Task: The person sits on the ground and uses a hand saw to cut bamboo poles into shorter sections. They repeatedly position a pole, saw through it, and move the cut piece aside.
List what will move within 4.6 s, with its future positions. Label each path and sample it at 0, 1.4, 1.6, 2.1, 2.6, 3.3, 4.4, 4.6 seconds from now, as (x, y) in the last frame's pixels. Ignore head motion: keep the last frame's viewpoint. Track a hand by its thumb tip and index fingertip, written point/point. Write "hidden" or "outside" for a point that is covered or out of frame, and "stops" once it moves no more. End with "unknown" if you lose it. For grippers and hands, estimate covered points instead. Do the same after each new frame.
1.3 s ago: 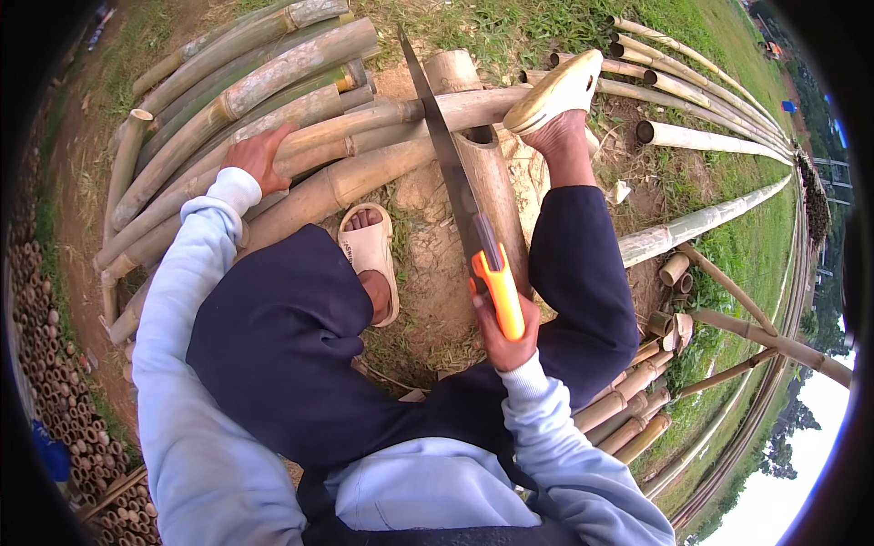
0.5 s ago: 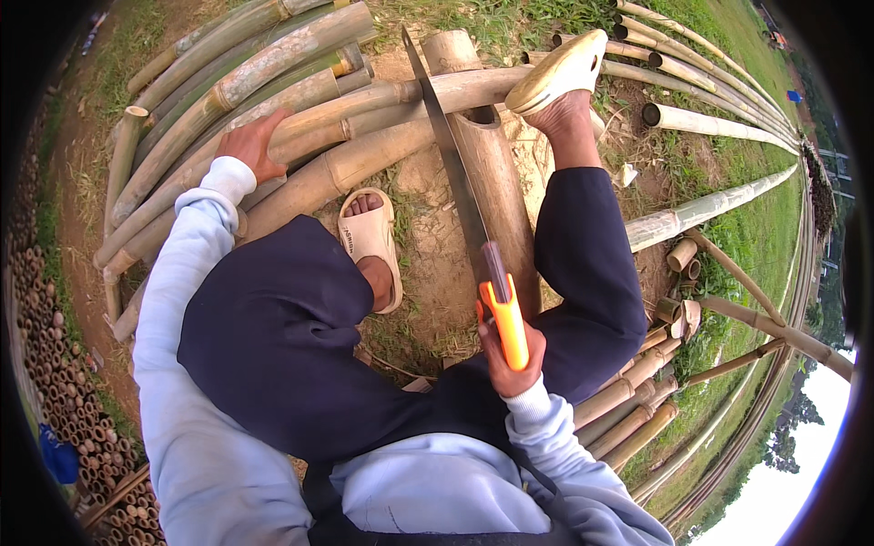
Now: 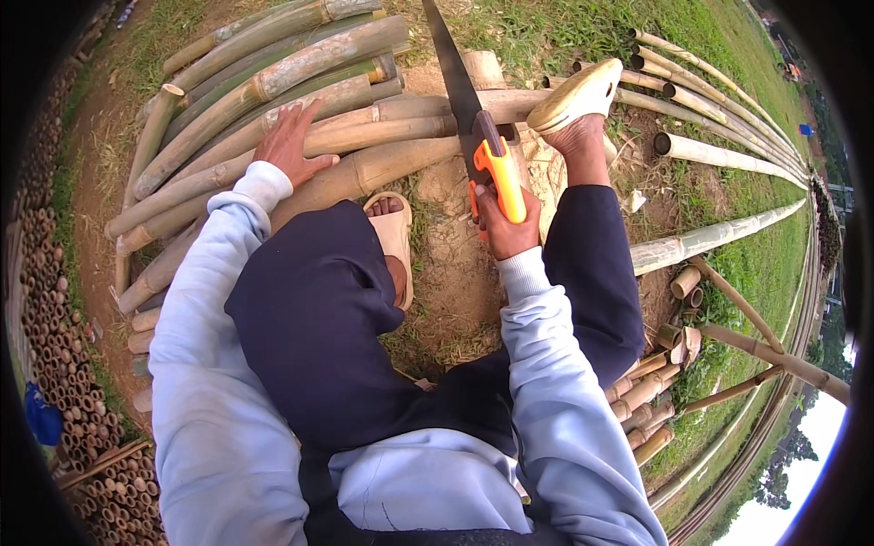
hand saw with orange handle: (474, 120) (479, 156) (483, 215) (478, 189) (476, 163) (490, 250) (482, 227) (471, 128)
thin flat bamboo strip: (322, 131) (389, 242) stops
left hand: (327, 164)/(318, 100) (327, 160)/(311, 126) (319, 156)/(303, 122) (318, 157)/(304, 121) (319, 152)/(304, 116) (321, 160)/(305, 122) (320, 152)/(307, 114) (325, 148)/(313, 110)
right hand: (475, 191)/(476, 192) (475, 243)/(479, 234) (479, 303)/(483, 294) (470, 271)/(475, 266) (472, 253)/(476, 245) (491, 336)/(497, 314) (480, 307)/(484, 299) (467, 220)/(473, 222)

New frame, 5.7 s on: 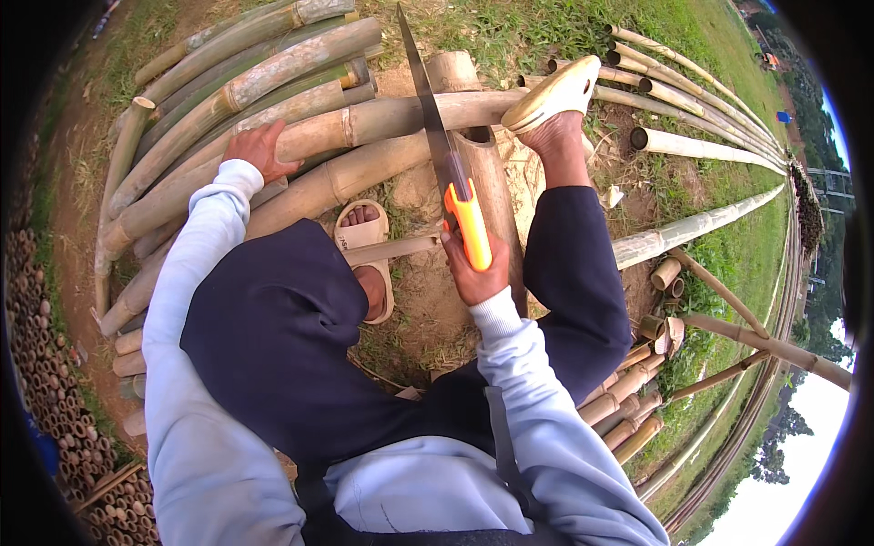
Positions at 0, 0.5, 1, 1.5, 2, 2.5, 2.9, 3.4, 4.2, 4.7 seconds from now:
hand saw with orange handle: (445, 157) (440, 115) (444, 129) (442, 117) (447, 136) (445, 164) (466, 264) (464, 262) (441, 127) (445, 147)
right hand: (448, 247)/(452, 248) (438, 207)/(444, 210) (442, 222)/(446, 224) (442, 199)/(448, 206) (445, 232)/(451, 235) (453, 253)/(457, 251) (468, 355)/(472, 332) (468, 351)/(474, 329) (446, 214)/(452, 220) (446, 240)/(452, 245)

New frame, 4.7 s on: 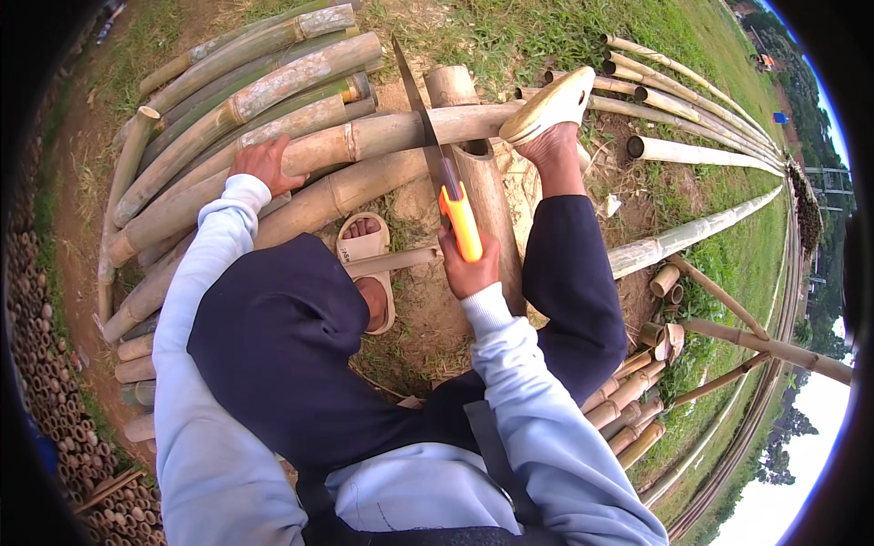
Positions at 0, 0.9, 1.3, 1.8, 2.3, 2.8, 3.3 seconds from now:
hand saw with orange handle: (438, 158) (455, 267) (436, 193) (433, 164) (431, 144) (431, 130) (435, 135)
right hand: (442, 249)/(448, 254) (458, 344)/(463, 324) (436, 276)/(441, 272) (435, 252)/(442, 256) (432, 234)/(438, 234) (439, 206)/(450, 218) (444, 211)/(453, 220)

